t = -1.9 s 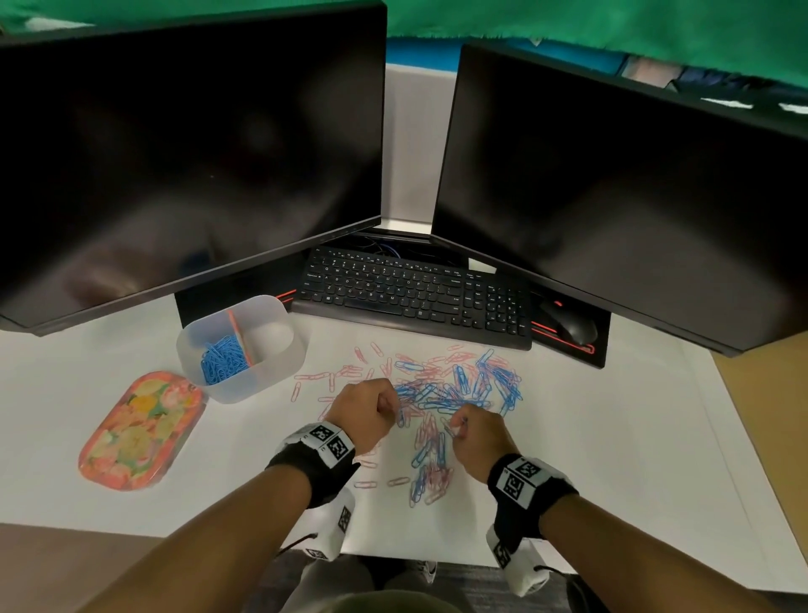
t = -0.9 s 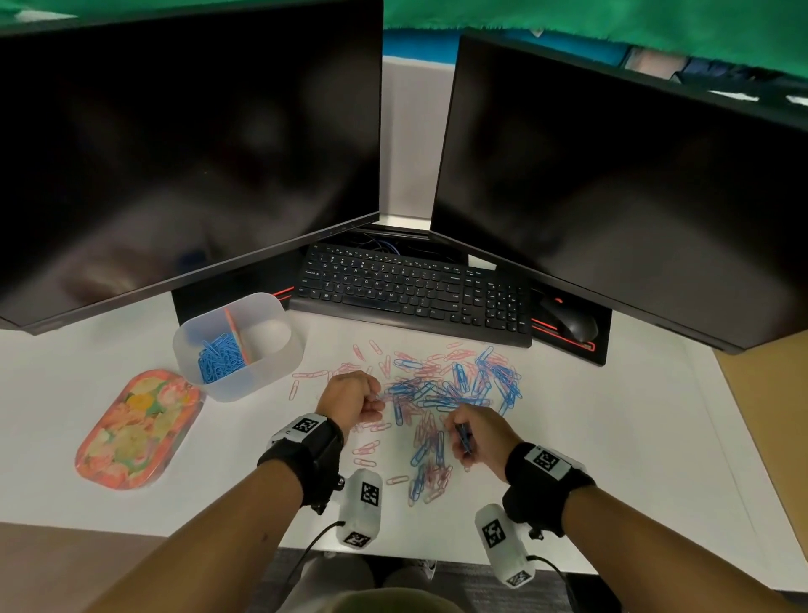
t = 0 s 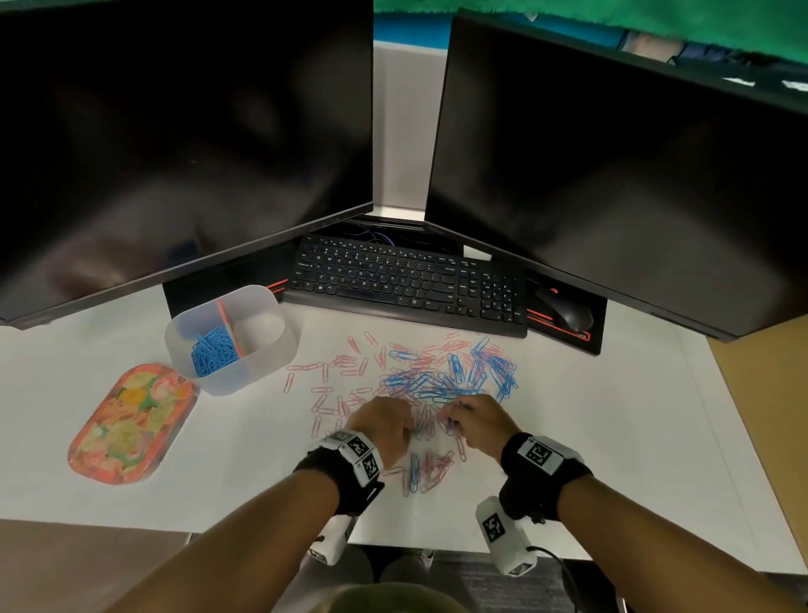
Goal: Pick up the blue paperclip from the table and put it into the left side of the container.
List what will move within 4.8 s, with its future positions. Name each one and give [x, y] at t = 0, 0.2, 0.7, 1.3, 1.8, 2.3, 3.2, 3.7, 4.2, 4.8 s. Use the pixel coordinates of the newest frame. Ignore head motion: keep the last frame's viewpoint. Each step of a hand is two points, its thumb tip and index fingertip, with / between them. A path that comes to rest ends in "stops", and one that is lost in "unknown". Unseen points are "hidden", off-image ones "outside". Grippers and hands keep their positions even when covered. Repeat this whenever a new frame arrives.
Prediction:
bunch of blue paperclips: [452, 425] [462, 434] hidden hidden hidden [480, 415] [432, 367] [407, 342] [239, 341] hidden
bunch of blue paperclips: hidden hidden hidden hidden hidden [385, 397] [297, 353] [243, 334] [195, 341] hidden
left hand: [403, 426]/[408, 425] [394, 418]/[408, 412] [408, 407]/[392, 411] [379, 411]/[391, 412] [396, 402]/[384, 411] [381, 402]/[373, 402] [306, 327]/[308, 345] [238, 299]/[254, 322] [174, 295]/[202, 312] [224, 296]/[235, 299]
right hand: [449, 411]/[447, 427] [450, 418]/[438, 421] [429, 487]/[451, 489] [407, 477]/[427, 473] [433, 444]/[433, 449] [472, 401]/[456, 400] [419, 354]/[408, 352] [400, 347]/[399, 356] [218, 332]/[209, 344] [264, 318]/[249, 323]

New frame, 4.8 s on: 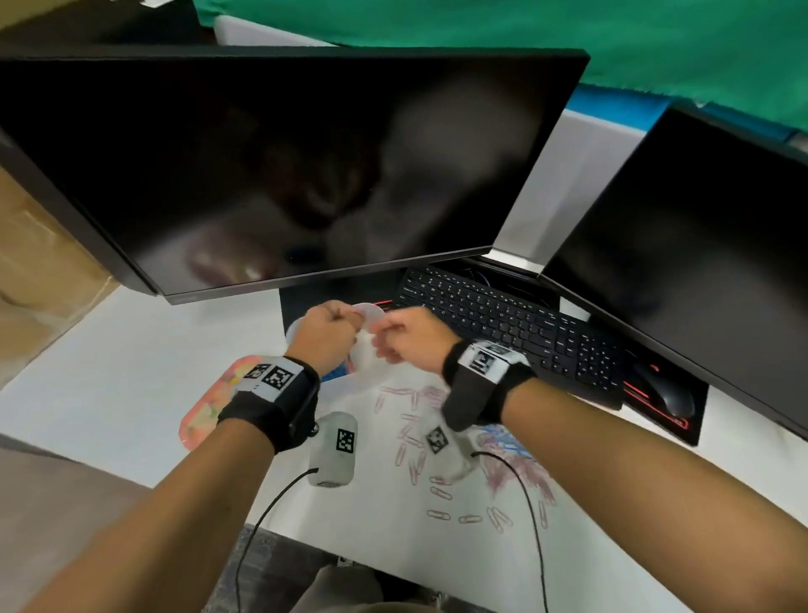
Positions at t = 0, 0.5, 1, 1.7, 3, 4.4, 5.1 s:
left hand: [358, 313]/[365, 318] [473, 412]/[486, 418] [469, 427]/[470, 423] [460, 420]/[470, 423] [467, 414]/[470, 410] [476, 408]/[486, 405] [477, 391]/[478, 406]
right hand: [387, 342]/[372, 343] [599, 447]/[582, 446] [623, 443]/[609, 433] [592, 470]/[575, 460] [593, 491]/[581, 484] [598, 462]/[589, 450] [593, 462]/[595, 474]

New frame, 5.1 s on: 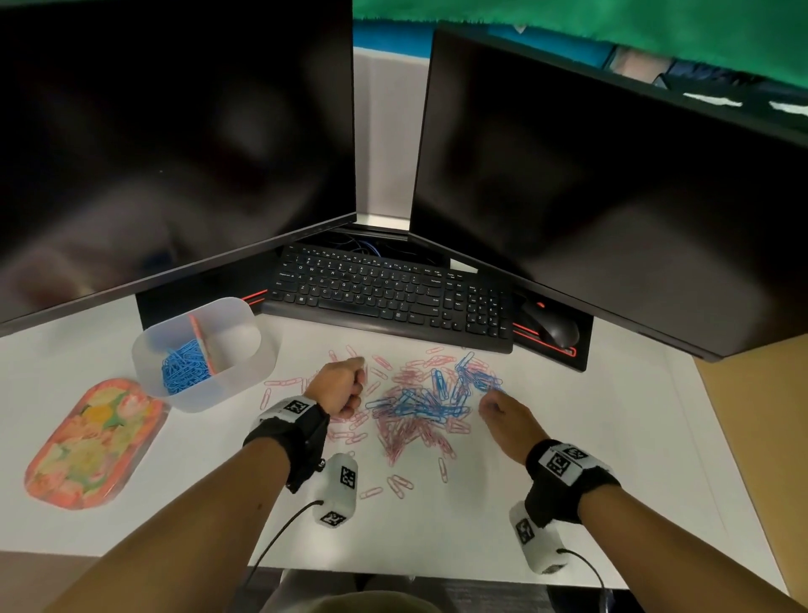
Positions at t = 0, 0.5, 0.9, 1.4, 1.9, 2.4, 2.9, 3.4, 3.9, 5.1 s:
bunch of blue paperclips: hidden [493, 416] [438, 395] [217, 343] hidden hidden hidden hidden hidden hidden
bunch of blue paperclips: hidden hidden [334, 379] [161, 356] hidden hidden hidden hidden hidden hidden
left hand: [360, 365]/[358, 380] [373, 397]/[374, 395] [342, 381]/[352, 378] [170, 331]/[186, 327] [165, 331]/[178, 314] [363, 376]/[381, 377] [410, 404]/[412, 402] [391, 385]/[408, 378] [400, 388]/[416, 388] [403, 384]/[416, 391]
right hand: [483, 408]/[485, 419] [488, 399]/[490, 407] [424, 372]/[416, 387] [196, 331]/[185, 336] [221, 313]/[211, 317] [480, 386]/[464, 390] [441, 409]/[434, 402] [458, 400]/[448, 395] [468, 384]/[451, 383] [451, 383]/[456, 400]

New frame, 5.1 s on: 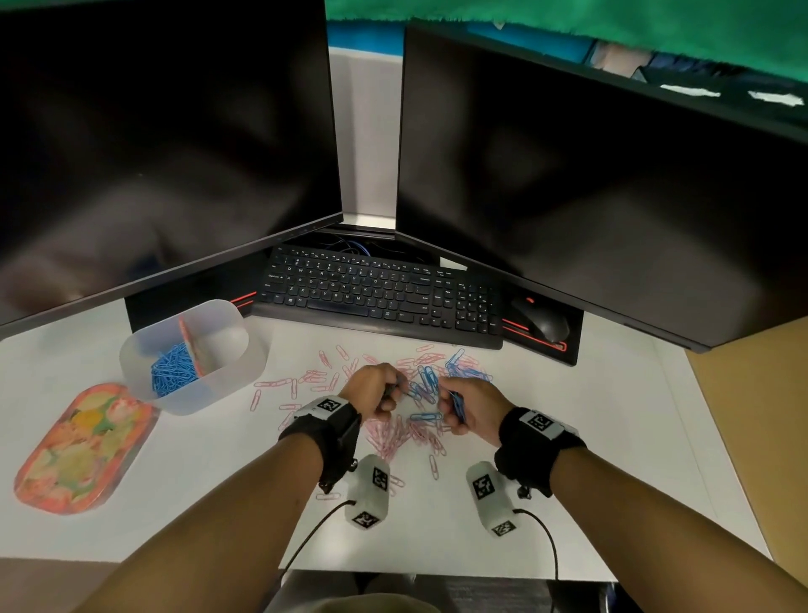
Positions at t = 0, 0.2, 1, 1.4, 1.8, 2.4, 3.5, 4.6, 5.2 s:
bunch of blue paperclips: [457, 404] [457, 403] [473, 402] [377, 378] [200, 348] hidden hidden hidden hidden
bunch of blue paperclips: [388, 391] hidden hidden hidden [161, 342] hidden hidden hidden hidden
left hand: [392, 382]/[404, 388] [415, 375]/[413, 392] [422, 412]/[422, 411] [307, 375]/[330, 361] [160, 328]/[178, 330] [204, 313]/[216, 308] [346, 384]/[352, 386] [370, 390]/[379, 391] [362, 371]/[380, 370]
right hand: [440, 380]/[445, 397] [443, 384]/[441, 393] [459, 384]/[458, 394] [357, 362]/[352, 363] [185, 348]/[170, 345] [257, 337]/[240, 342] [438, 441]/[430, 430] [413, 386]/[411, 384] [436, 391]/[422, 390]

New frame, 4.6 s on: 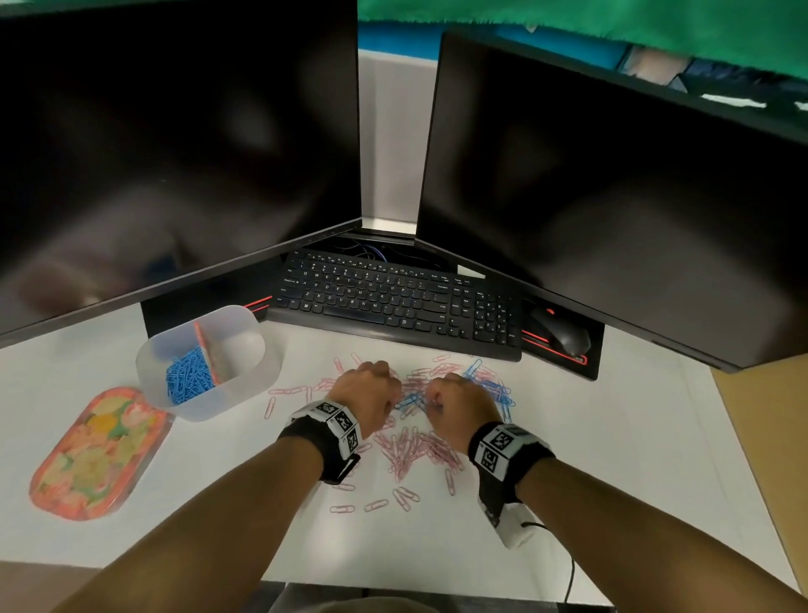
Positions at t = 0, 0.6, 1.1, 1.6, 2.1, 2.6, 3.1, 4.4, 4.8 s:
bunch of blue paperclips: hidden hidden hidden hidden [495, 409] [508, 425] [506, 426] [198, 359] hidden
left hand: [386, 401]/[395, 402] [378, 382]/[396, 381] [408, 408]/[410, 398] [401, 388]/[414, 387] [427, 383]/[428, 394] [429, 401]/[445, 403] [429, 396]/[437, 392] [159, 353]/[165, 359] [219, 321]/[235, 323]
right hand: [430, 398]/[428, 396] [454, 404]/[439, 402] [463, 392]/[463, 398] [462, 402]/[450, 397] [487, 389]/[484, 401] [497, 393]/[492, 410] [493, 398]/[489, 414] [182, 351]/[166, 349] [296, 344]/[290, 337]

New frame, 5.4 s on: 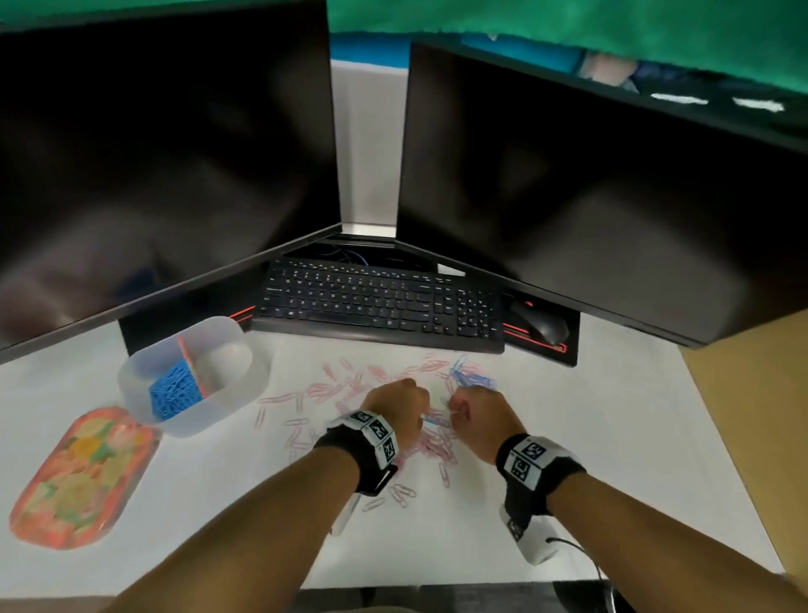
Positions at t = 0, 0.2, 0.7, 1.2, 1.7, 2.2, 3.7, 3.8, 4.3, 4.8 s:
bunch of blue paperclips: hidden hidden hidden hidden hidden hidden hidden hidden [503, 418] [485, 383]
left hand: [417, 414]/[425, 403] [417, 413]/[424, 404] [404, 404]/[414, 406] [422, 388]/[435, 385] [469, 369]/[469, 383] [442, 361]/[453, 364] [466, 373]/[459, 377] [476, 387]/[459, 382] [454, 380]/[454, 386] [429, 385]/[432, 380]
right hand: [459, 414]/[450, 413] [469, 422]/[462, 418] [508, 401]/[498, 399] [490, 388]/[488, 390] [481, 393]/[478, 389] [484, 400]/[478, 384] [504, 435]/[499, 433] [507, 432]/[498, 431] [501, 403]/[493, 411] [480, 388]/[473, 391]

